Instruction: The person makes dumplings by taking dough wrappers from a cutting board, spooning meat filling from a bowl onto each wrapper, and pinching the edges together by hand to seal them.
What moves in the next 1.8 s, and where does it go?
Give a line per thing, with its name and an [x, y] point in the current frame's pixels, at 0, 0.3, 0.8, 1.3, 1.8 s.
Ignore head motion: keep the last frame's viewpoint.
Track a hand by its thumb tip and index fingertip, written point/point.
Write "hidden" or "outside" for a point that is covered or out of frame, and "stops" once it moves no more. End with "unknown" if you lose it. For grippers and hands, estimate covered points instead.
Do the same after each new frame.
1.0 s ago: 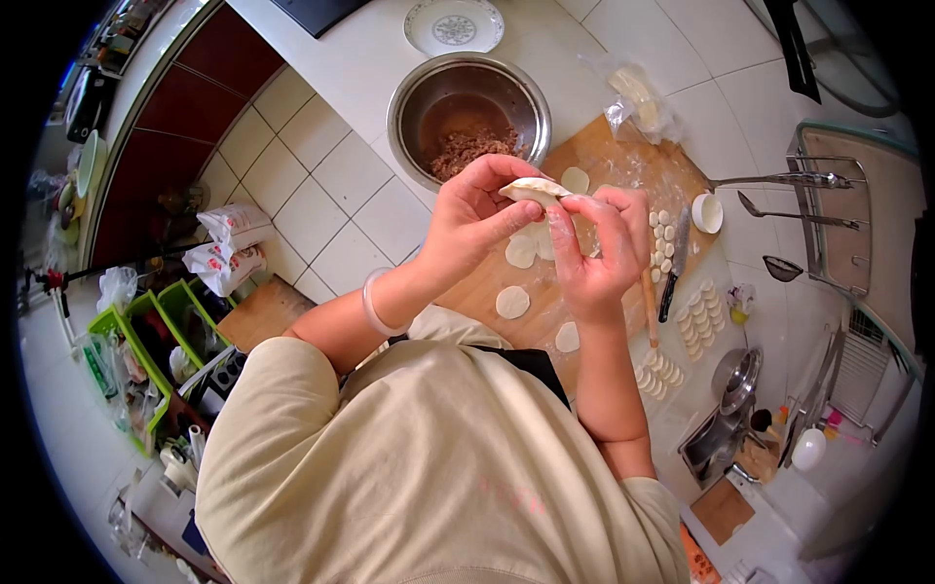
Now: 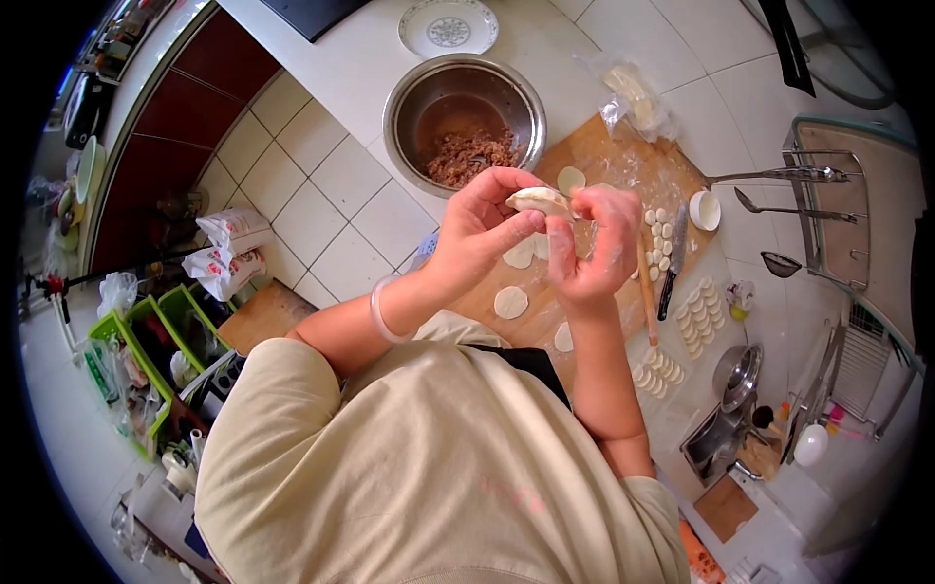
filled dumpling: [539, 200] [543, 201] [568, 221] [598, 260] [613, 290]
left hand: [536, 216]/[538, 186] [541, 216]/[542, 187] [562, 235]/[566, 202] [598, 276]/[614, 212] [609, 306]/[662, 241]
right hand: [555, 206]/[568, 198] [571, 211]/[585, 209] [584, 229]/[603, 215] [609, 264]/[624, 257] [623, 295]/[637, 287]

